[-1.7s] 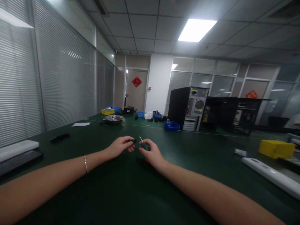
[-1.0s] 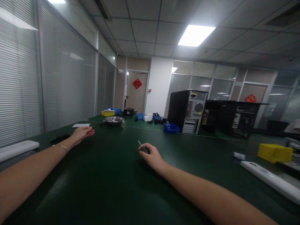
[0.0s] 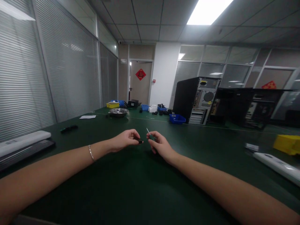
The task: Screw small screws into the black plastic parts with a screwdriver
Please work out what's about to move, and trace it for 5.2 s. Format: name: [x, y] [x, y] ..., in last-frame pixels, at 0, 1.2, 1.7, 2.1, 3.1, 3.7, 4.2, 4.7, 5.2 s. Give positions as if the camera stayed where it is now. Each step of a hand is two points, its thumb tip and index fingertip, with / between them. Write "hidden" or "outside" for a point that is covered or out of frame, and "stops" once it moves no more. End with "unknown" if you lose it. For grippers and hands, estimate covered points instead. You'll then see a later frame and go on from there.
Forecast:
small green-handled screwdriver: [151, 137] [147, 142] [149, 143] [149, 143] [150, 140] [149, 143] stops
small black plastic part: [140, 142] [137, 138] stops
left hand: [140, 143]/[141, 138] [141, 141]/[145, 134] [138, 140]/[142, 136] [138, 140]/[142, 137] [139, 138]/[142, 134] [140, 139]/[138, 135] [139, 143]/[139, 134] [139, 138]/[139, 130] [139, 138]/[143, 132]
right hand: [149, 140]/[148, 135] [145, 145]/[141, 138] [147, 145]/[141, 139] [147, 146]/[142, 139] [148, 144]/[144, 138] [147, 146]/[142, 141] stops

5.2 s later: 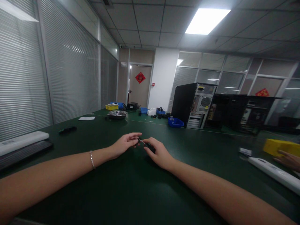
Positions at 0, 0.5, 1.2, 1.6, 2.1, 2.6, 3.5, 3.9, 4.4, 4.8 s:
small black plastic part: [137, 141] [138, 139] [139, 142] [138, 153] [138, 161] [135, 153] [138, 146] [140, 149] stops
left hand: [139, 141]/[143, 135] [138, 141]/[142, 137] [139, 141]/[142, 138] [141, 148]/[143, 153] [143, 152]/[145, 153] [137, 160]/[138, 152] [138, 152]/[141, 143] [140, 157]/[142, 147] stops
right hand: [146, 149]/[142, 144] [146, 148]/[143, 144] [147, 148]/[143, 144] [149, 144]/[146, 141] [149, 145]/[146, 142] [144, 162]/[143, 152] [144, 156]/[145, 147] [144, 152]/[146, 144] stops

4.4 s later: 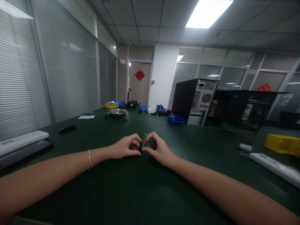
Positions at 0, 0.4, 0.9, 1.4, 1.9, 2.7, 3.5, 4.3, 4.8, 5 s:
small black plastic part: [140, 148] [141, 148] [141, 148] [142, 148] [141, 147] [143, 145] [120, 121] [134, 136] [136, 139] [137, 138]
left hand: [141, 155]/[143, 144] [141, 155]/[144, 144] [141, 155]/[144, 144] [142, 155]/[144, 144] [142, 154]/[144, 144] [144, 148]/[148, 145] [121, 121]/[123, 121] [135, 139]/[139, 135] [136, 141]/[141, 138] [137, 141]/[141, 138]
right hand: [144, 150]/[146, 142] [145, 150]/[146, 142] [145, 149]/[147, 142] [145, 149]/[147, 142] [145, 149]/[147, 143] [144, 151]/[145, 145] [146, 149]/[145, 144] [147, 144]/[146, 141] [146, 145]/[141, 138] [146, 146]/[141, 138]

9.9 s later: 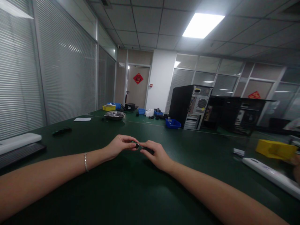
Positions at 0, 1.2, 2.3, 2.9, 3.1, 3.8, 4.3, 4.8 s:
small black plastic part: [135, 146] [136, 159] [136, 155] [137, 157] [137, 156] [137, 148] stops
left hand: [136, 146]/[139, 143] [138, 153]/[143, 153] [140, 161]/[145, 154] [137, 164]/[140, 154] [137, 164]/[140, 155] [138, 155]/[142, 145] stops
right hand: [143, 152]/[138, 144] [145, 147]/[142, 143] [145, 150]/[144, 148] [144, 157]/[143, 153] [141, 164]/[141, 156] [142, 152]/[143, 147] stops

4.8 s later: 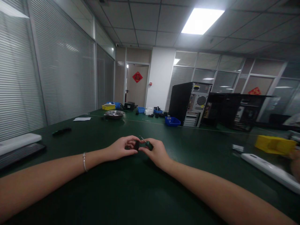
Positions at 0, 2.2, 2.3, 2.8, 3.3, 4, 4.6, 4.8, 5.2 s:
small black plastic part: [136, 146] [117, 127] [125, 133] [134, 140] [134, 141] [135, 142] [135, 142] [136, 141] [136, 144]
left hand: [137, 153]/[141, 143] [121, 129]/[121, 126] [128, 134]/[131, 132] [134, 143]/[138, 139] [135, 144]/[138, 141] [134, 143]/[139, 140] [135, 144]/[139, 140] [135, 142]/[139, 139] [136, 144]/[140, 141]
right hand: [140, 149]/[140, 143] [145, 142]/[143, 137] [145, 142]/[142, 137] [143, 147]/[139, 140] [143, 147]/[138, 142] [143, 148]/[138, 143] [143, 148]/[138, 143] [143, 148]/[138, 143] [143, 149]/[138, 146]

